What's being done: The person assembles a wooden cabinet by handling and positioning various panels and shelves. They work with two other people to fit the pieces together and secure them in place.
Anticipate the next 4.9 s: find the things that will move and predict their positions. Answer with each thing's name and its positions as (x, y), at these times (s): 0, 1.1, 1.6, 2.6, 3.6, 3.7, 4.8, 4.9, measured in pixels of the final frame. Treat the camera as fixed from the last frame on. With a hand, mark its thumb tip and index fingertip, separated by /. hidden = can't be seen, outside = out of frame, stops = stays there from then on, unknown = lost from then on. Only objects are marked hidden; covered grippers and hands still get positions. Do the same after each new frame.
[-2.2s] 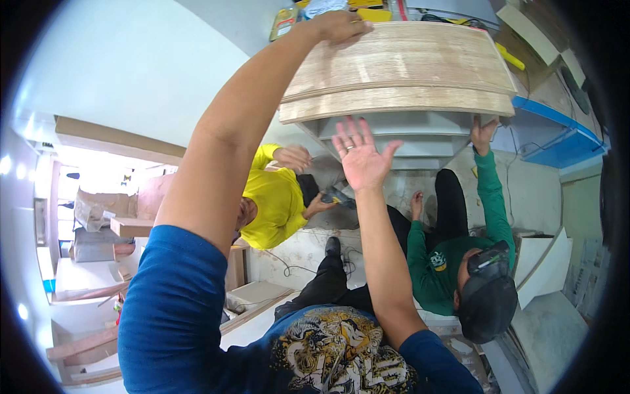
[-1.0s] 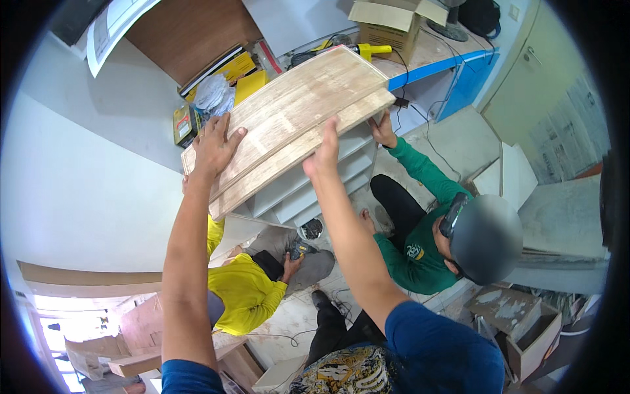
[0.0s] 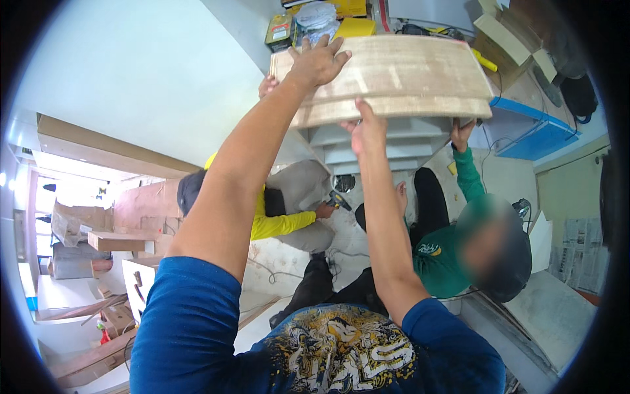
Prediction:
plywood shelf panel with one white face: (394, 106) (388, 104) (352, 107) (372, 118) (383, 120) (381, 122) (382, 125) (379, 115)
left hand: (350, 57)/(339, 40) (351, 70)/(343, 65) (354, 96)/(372, 94) (365, 114)/(369, 115) (376, 121)/(379, 124) (379, 123)/(384, 125) (384, 139)/(388, 141) (377, 139)/(381, 140)
right hand: (357, 100)/(357, 96) (361, 123)/(357, 124) (344, 84)/(350, 64) (343, 75)/(343, 60) (336, 94)/(346, 55) (338, 95)/(347, 56) unknown

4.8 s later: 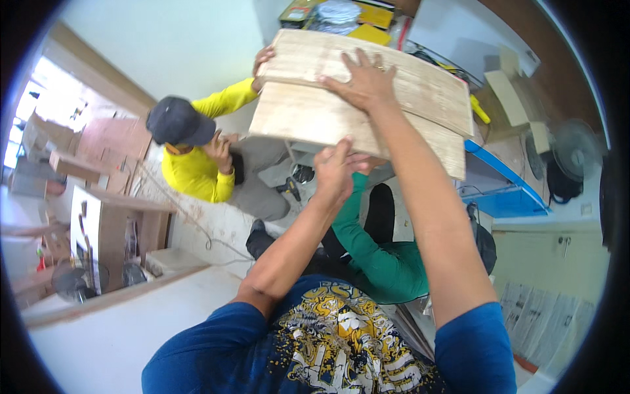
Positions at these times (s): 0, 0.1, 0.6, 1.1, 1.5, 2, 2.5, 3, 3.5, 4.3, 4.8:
plywood shelf panel with one white face: (349, 122) (350, 113) (315, 198) (183, 239) (135, 246) (112, 230) (79, 193) (72, 171) (73, 180) (71, 203) (77, 204)
small wooden block plane: hidden hidden hidden (83, 220) (83, 220) (83, 220) (83, 220) (83, 220) (83, 220) (83, 227) (93, 192)
left hand: (347, 135)/(350, 139) (340, 133)/(344, 135) (306, 227)/(315, 216) (172, 268)/(181, 253) (114, 266)/(118, 255) (98, 243)/(102, 235) (78, 207)/(84, 203) (94, 219)/(92, 226) (92, 218)/(91, 230) (89, 223)/(89, 232) (94, 193)/(98, 199)

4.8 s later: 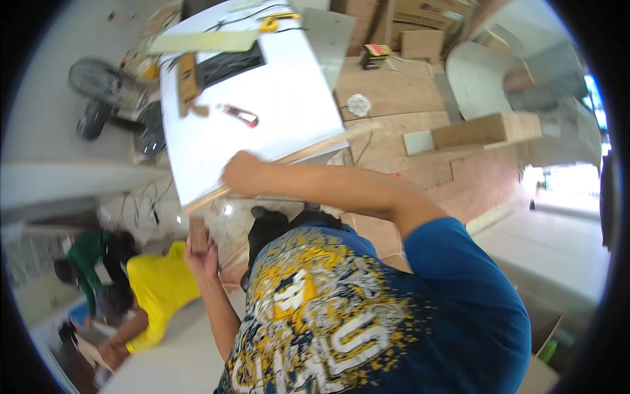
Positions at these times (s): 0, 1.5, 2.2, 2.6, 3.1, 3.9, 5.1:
plywood shelf panel with one white face: (287, 161) (200, 155) (184, 174) (176, 165) (203, 164) (195, 169) (191, 186)
small wooden block plane: (199, 236) (197, 259) (198, 233) (201, 211) (189, 212) (200, 193) (240, 277)
left hand: (189, 238)/(199, 224) (190, 261)/(195, 255) (198, 238)/(196, 230) (202, 215)/(203, 206) (194, 215)/(195, 203) (207, 193)/(208, 179) (233, 278)/(239, 272)
right hand: (246, 185)/(245, 181) (181, 212)/(176, 209) (199, 210)/(203, 208) (203, 171)/(206, 171) (240, 150)/(235, 156) (214, 170)/(196, 155) (207, 177)/(192, 171)

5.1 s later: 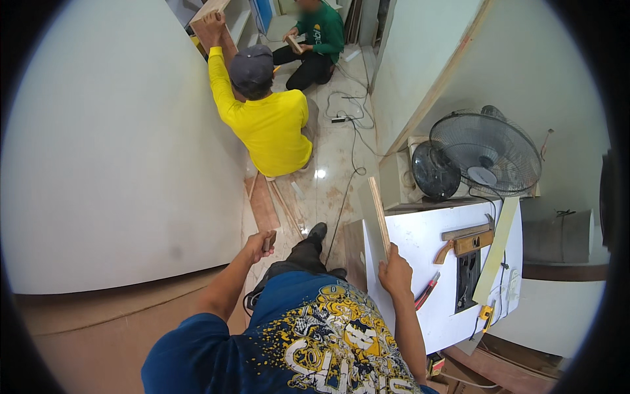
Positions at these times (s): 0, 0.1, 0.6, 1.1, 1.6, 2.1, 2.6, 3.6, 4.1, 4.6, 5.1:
plywood shelf panel with one white face: (379, 241) (377, 238) (376, 234) (377, 235) (377, 235) (379, 235) (378, 235) (379, 234) (378, 233) (377, 236) (382, 257)
small wooden block plane: (270, 241) (265, 248) (264, 248) (268, 254) (261, 257) (273, 249) (274, 249) (275, 252) (275, 252) (276, 249) (298, 221)
left hand: (269, 232)/(274, 237) (265, 239)/(268, 245) (267, 245)/(269, 245) (273, 247)/(272, 252) (264, 254)/(266, 255) (277, 247)/(276, 248) (279, 247)/(278, 248) (280, 250)/(279, 249) (280, 251)/(280, 251) (281, 245)/(281, 248) (301, 218)/(301, 220)
right hand: (383, 264)/(392, 246) (382, 264)/(392, 242) (381, 259)/(389, 230) (381, 258)/(387, 230) (379, 258)/(388, 231) (379, 258)/(388, 231) (380, 258)/(389, 231) (380, 258)/(389, 230) (380, 259)/(390, 231) (379, 258)/(389, 230) (389, 283)/(399, 257)

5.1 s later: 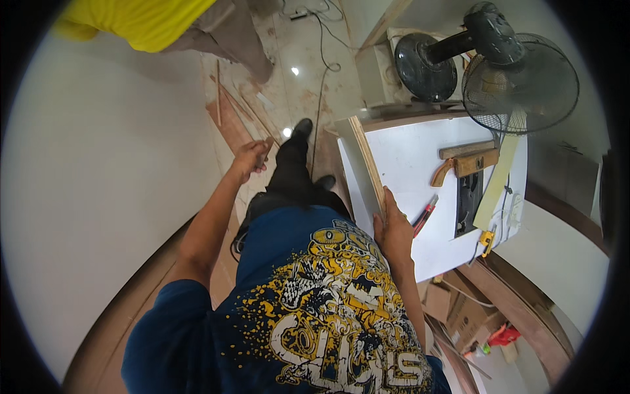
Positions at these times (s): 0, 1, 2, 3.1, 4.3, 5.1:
plywood shelf panel with one white face: (369, 187) (372, 194) stops
small wooden block plane: (265, 149) (328, 119) (337, 119) (330, 116) (341, 118) (310, 120)
left hand: (266, 145)/(268, 145) (328, 114)/(329, 115) (346, 112)/(337, 114) (336, 109)/(328, 113) (347, 115)/(343, 119) (320, 117)/(316, 124)
right hand: (379, 219)/(389, 188) (337, 174)/(347, 132) (332, 174)/(343, 136) (342, 169)/(346, 136) (334, 176)/(341, 141) (339, 176)/(347, 138)

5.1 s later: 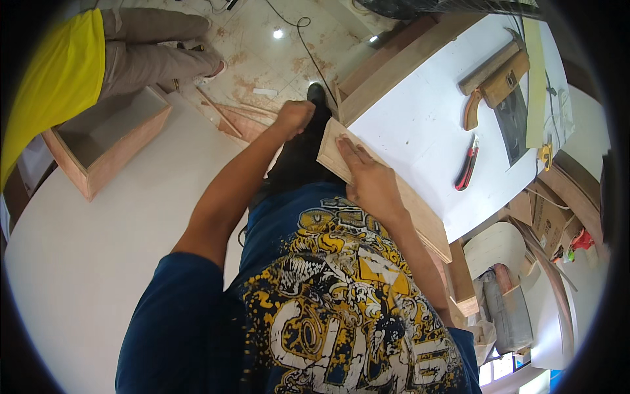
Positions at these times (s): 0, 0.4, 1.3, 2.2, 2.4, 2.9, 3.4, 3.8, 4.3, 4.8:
plywood shelf panel with one white face: (399, 192) (389, 182) (393, 192) (391, 193) (393, 193) (393, 191) (410, 196) (399, 165) (382, 162) (408, 171)
small wooden block plane: (305, 115) (320, 141) (310, 155) (312, 130) (303, 129) (315, 140) (268, 120) (307, 100) (294, 117) (322, 109)
left hand: (313, 108)/(314, 116) (316, 150)/(323, 133) (309, 156)/(312, 142) (317, 126)/(319, 123) (304, 121)/(309, 118) (315, 134)/(318, 127) (269, 108)/(278, 112) (298, 97)/(314, 96) (286, 116)/(309, 112) (314, 103)/(336, 106)
right hand: (356, 181)/(344, 140) (357, 184)/(346, 138) (352, 181)/(342, 142) (346, 181)/(338, 145) (347, 182)/(339, 146) (347, 181)/(341, 144) (353, 173)/(349, 137) (378, 129)/(379, 120) (354, 153)/(363, 105) (376, 175)/(375, 135)

